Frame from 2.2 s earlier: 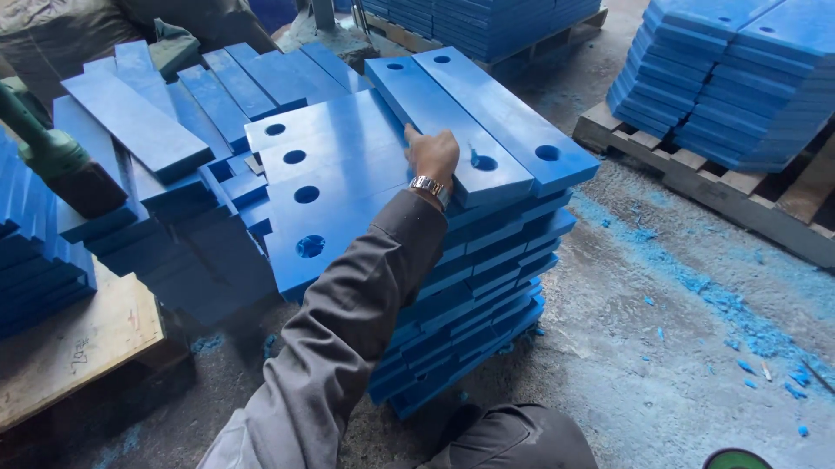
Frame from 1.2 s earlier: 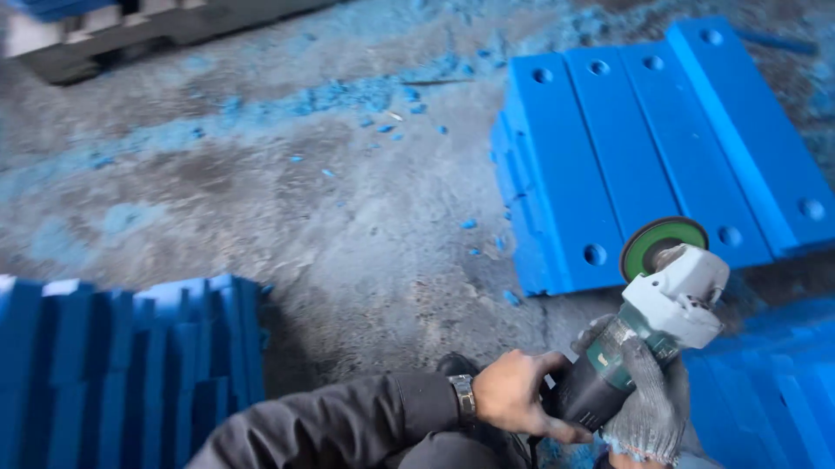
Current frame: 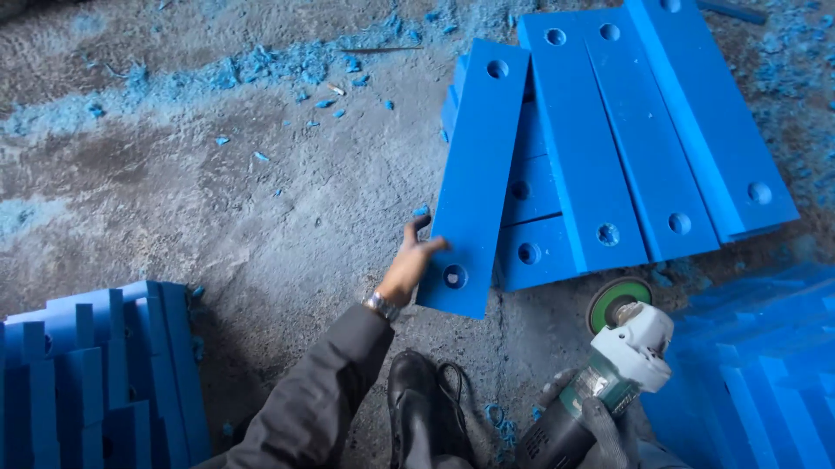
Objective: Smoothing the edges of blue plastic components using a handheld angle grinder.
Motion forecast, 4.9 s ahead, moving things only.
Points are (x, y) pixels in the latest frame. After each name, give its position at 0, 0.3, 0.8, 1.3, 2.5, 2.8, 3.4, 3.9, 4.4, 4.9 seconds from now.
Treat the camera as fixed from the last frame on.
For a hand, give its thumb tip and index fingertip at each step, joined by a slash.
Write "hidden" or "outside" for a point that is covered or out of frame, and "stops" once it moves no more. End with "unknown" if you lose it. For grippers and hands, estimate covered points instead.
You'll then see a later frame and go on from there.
angle grinder with green disc: (605, 375) (577, 360) (554, 361) (519, 365) (491, 333) (419, 352) (428, 346) (428, 338) (426, 344) (460, 341)
blue plastic plank with two holes: (475, 180) (455, 180) (337, 330) (363, 355) (337, 333) (341, 328) (341, 323) (338, 325) (334, 334) (328, 338)
left hand: (451, 244)/(435, 211) (433, 180)/(418, 196) (333, 300)/(351, 322) (339, 367)/(375, 377) (329, 337)/(331, 322) (325, 337)/(329, 323) (322, 339)/(326, 324) (321, 339)/(321, 326) (274, 365)/(272, 363) (273, 364)/(269, 362)
right hand: (586, 407)/(576, 373) (563, 398)/(566, 351) (534, 404)/(539, 348) (512, 407)/(515, 371) (472, 362)/(491, 349) (414, 390)/(436, 358) (423, 384)/(442, 355) (415, 376)/(438, 352) (414, 384)/(435, 356) (446, 376)/(458, 355)

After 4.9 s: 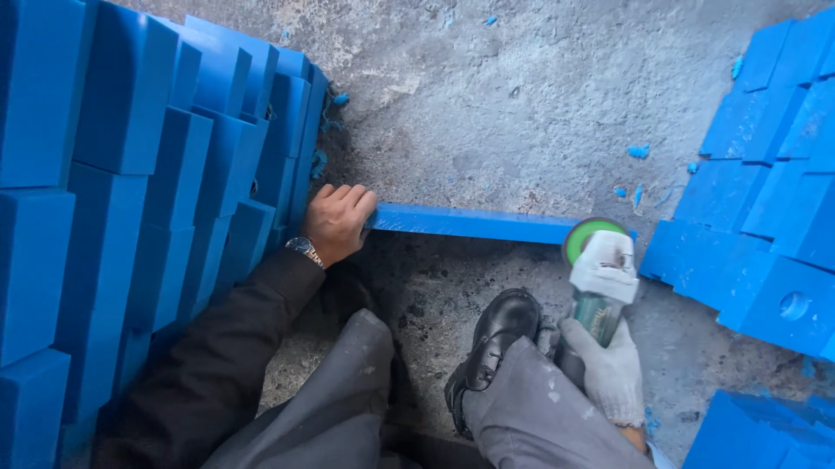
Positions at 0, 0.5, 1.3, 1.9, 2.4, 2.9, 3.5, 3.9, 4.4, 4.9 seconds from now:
angle grinder with green disc: (596, 302) (592, 303) (474, 276) (458, 265) (633, 326) (576, 281) (523, 263) (450, 248) (428, 249) (473, 261)
blue plastic plank with two holes: (476, 224) (478, 222) (483, 225) (482, 222) (493, 225) (540, 216) (549, 204) (540, 207) stops
left hand: (369, 206)/(370, 203) (368, 208)/(367, 204) (368, 202)/(366, 200) (370, 199)/(366, 203) (356, 222)/(356, 197) (384, 218)/(397, 183) (390, 209)/(396, 182) (387, 207)/(392, 179) (396, 207)/(394, 177) (389, 207)/(395, 181)
right hand: (564, 328)/(577, 311) (559, 338)/(580, 320) (463, 322)/(483, 279) (448, 308)/(474, 263) (621, 361)/(605, 321) (565, 302)/(563, 289) (510, 290)/(512, 269) (443, 275)/(447, 251) (407, 282)/(428, 255) (465, 292)/(469, 270)

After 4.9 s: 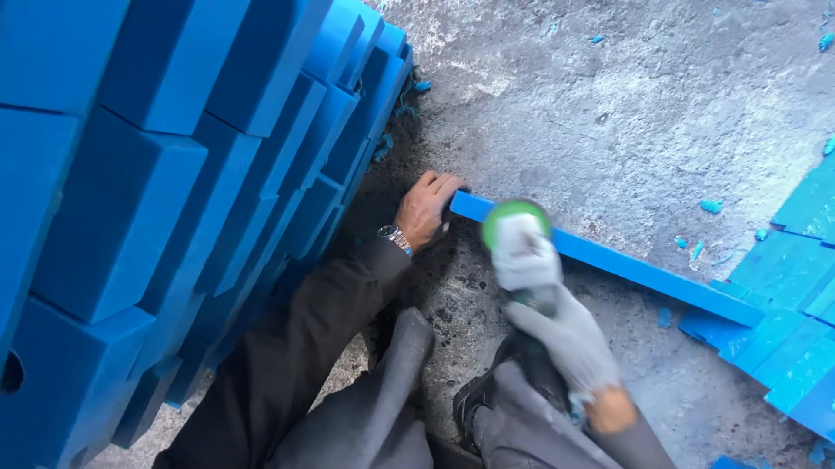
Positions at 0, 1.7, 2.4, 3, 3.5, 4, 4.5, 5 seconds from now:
angle grinder with green disc: (530, 287) hidden (673, 426) (652, 419) (711, 461) (712, 461) outside (704, 445)
blue plastic plank with two holes: (603, 259) outside (776, 200) (727, 175) (749, 204) (774, 215) (733, 204) (564, 217)
left hand: (448, 208)/(466, 185) (710, 274)/outside (716, 268)/(782, 260) (652, 281)/(744, 275) (667, 275)/(759, 266) (712, 274)/(796, 282) (636, 269)/(710, 264) (510, 341)/(516, 343)

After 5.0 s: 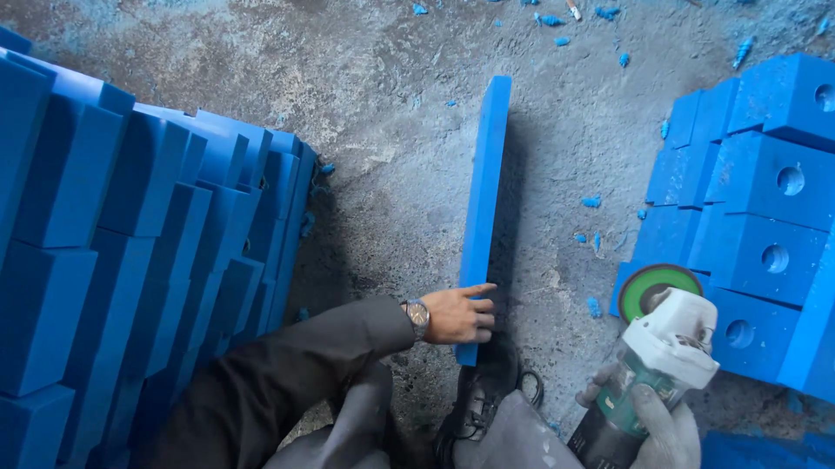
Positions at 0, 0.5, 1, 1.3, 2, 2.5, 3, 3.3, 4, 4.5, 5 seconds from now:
angle grinder with green disc: (646, 367) (633, 367) (625, 355) (636, 345) (646, 354) (596, 336) (555, 329) (594, 332) (599, 336) (641, 349) (595, 339)
blue plastic plank with two holes: (484, 215) (481, 217) (480, 196) (562, 63) (525, 135) (519, 136) (521, 132) (523, 133) (526, 133) stops
left hand: (474, 331)/(480, 332) (489, 204)/(497, 185) (470, 176)/(456, 159) (497, 131)/(487, 81) (515, 195)/(542, 169) (511, 204)/(536, 179) (510, 199)/(543, 179) (504, 201)/(546, 178) (504, 196)/(547, 172) (514, 194)/(535, 159) (512, 198)/(538, 164)
right hand: (641, 391)/(633, 355) (619, 387)/(614, 360) (607, 379)/(604, 355) (617, 383)/(618, 337) (613, 408)/(621, 330) (558, 386)/(571, 319) (527, 386)/(539, 332) (551, 385)/(557, 330) (560, 385)/(564, 324) (607, 389)/(617, 315) (569, 380)/(577, 301)

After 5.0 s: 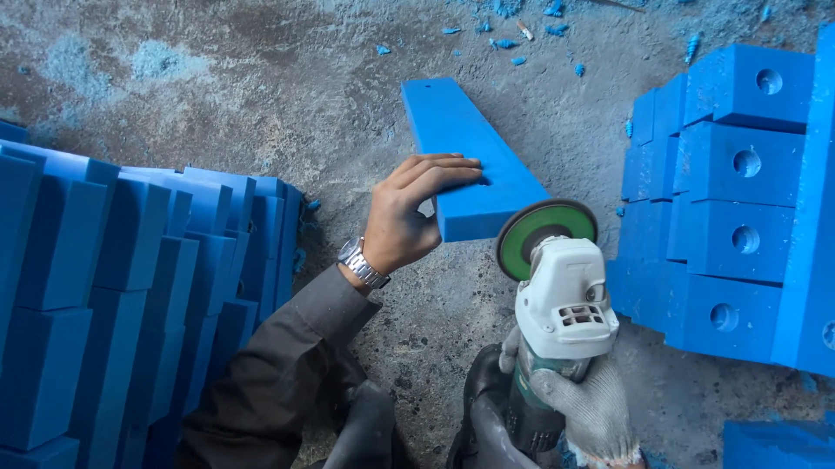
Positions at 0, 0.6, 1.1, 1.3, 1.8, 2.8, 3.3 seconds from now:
angle grinder with green disc: (558, 332) (563, 332) (607, 327) (599, 332) (578, 325) (522, 323) (629, 344)
blue plastic plank with two holes: (463, 143) (460, 146) (459, 144) (462, 145) (462, 142) (467, 145) (448, 193)
left hand: (464, 209)/(477, 175) (462, 210)/(470, 177) (460, 211)/(468, 178) (462, 214)/(469, 182) (460, 207)/(470, 177) (478, 213)/(489, 182) (446, 286)/(461, 280)
right hand: (534, 374)/(541, 299) (534, 383)/(535, 311) (582, 377)/(585, 297) (572, 378)/(575, 297) (539, 383)/(551, 316) (507, 384)/(520, 328) (622, 380)/(611, 331)

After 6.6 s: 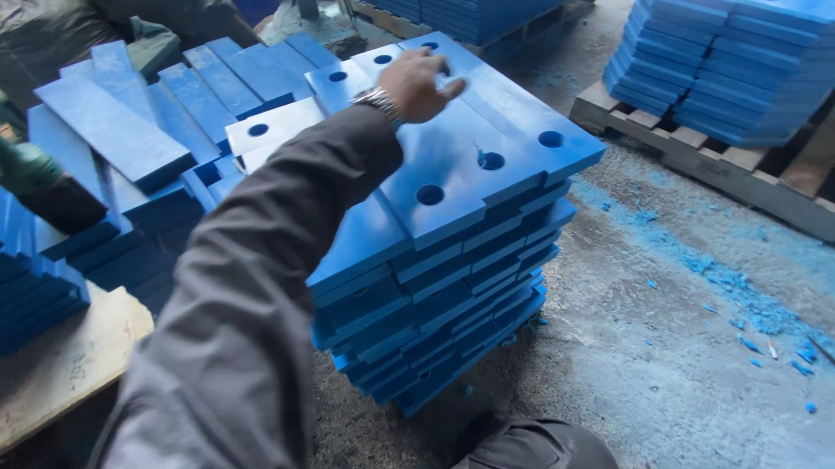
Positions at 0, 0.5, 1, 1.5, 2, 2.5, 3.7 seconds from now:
left hand: (463, 84)/(447, 69) (559, 105)/(545, 100) (625, 128)/(614, 103) outside outside outside outside

